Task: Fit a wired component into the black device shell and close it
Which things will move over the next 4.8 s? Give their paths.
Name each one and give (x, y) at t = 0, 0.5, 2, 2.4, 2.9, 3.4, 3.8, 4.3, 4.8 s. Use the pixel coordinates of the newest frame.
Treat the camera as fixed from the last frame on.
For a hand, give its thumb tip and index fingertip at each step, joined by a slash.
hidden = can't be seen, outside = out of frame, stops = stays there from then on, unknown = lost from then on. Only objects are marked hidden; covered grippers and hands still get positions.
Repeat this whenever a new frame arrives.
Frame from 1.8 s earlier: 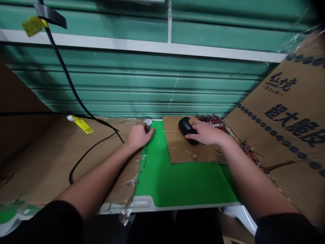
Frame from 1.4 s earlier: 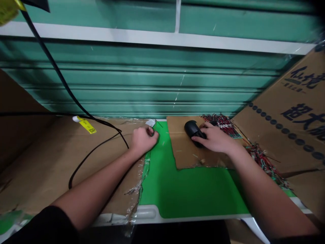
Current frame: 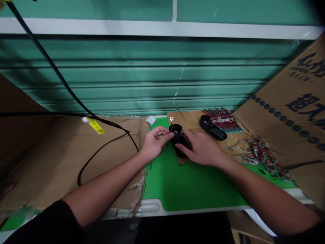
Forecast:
black plastic device shell: (179, 140) (175, 141) (175, 141) (175, 141) (175, 141) (175, 141) (175, 141) (176, 138) (169, 136)
small component with red and black wires: (170, 130) (178, 134) (179, 134) (175, 137) (175, 137) (175, 137) (179, 135) (197, 119) (189, 124)
left hand: (176, 134)/(169, 134) (183, 145)/(175, 140) (176, 136)/(173, 136) (176, 134)/(171, 138) (176, 135)/(170, 137) (174, 132)/(169, 134) (174, 133)/(170, 132) (177, 145)/(171, 138) (177, 138)/(171, 133)
right hand: (178, 144)/(180, 137) (177, 138)/(178, 140) (179, 138)/(180, 140) (175, 141)/(177, 143) (179, 135)/(179, 135) (181, 137)/(181, 134) (184, 135)/(184, 132) (199, 119)/(200, 115) (186, 128)/(195, 125)

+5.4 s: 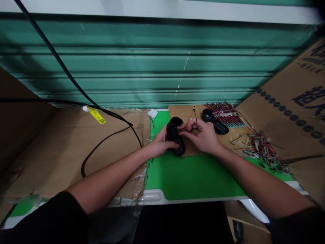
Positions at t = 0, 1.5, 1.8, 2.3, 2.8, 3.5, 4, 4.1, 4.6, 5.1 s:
small component with red and black wires: (188, 124) (189, 130) stops
right hand: (179, 133)/(188, 132) (177, 133)/(178, 137) stops

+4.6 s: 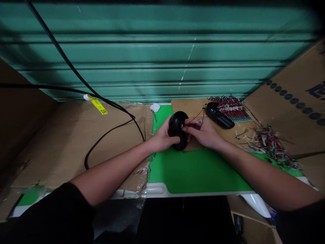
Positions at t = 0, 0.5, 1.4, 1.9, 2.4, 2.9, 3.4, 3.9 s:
black plastic device shell: (178, 131) (178, 131) (175, 129) (178, 134) (178, 135) (179, 137) stops
small component with red and black wires: (193, 122) (193, 123) (193, 115) (194, 122) (193, 126) (191, 124) stops
left hand: (181, 141)/(182, 120) (180, 141)/(181, 120) (178, 137)/(177, 120) (183, 134)/(183, 121) (190, 132)/(185, 120) (190, 130)/(189, 123) (186, 127)/(187, 121) (185, 127)/(187, 122)
right hand: (180, 129)/(181, 129) (179, 130)/(182, 130) (194, 120)/(192, 111) (190, 123)/(191, 123) (189, 129)/(186, 132) (186, 124)/(186, 126) (185, 121)/(192, 122) (187, 122)/(192, 121)

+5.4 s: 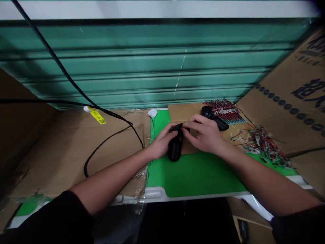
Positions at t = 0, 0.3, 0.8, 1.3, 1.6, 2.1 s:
right hand: (184, 129)/(181, 127) (187, 130)/(183, 129) (189, 129)/(180, 128) (186, 137)/(176, 128) (187, 135)/(177, 126) (177, 158)/(176, 115)

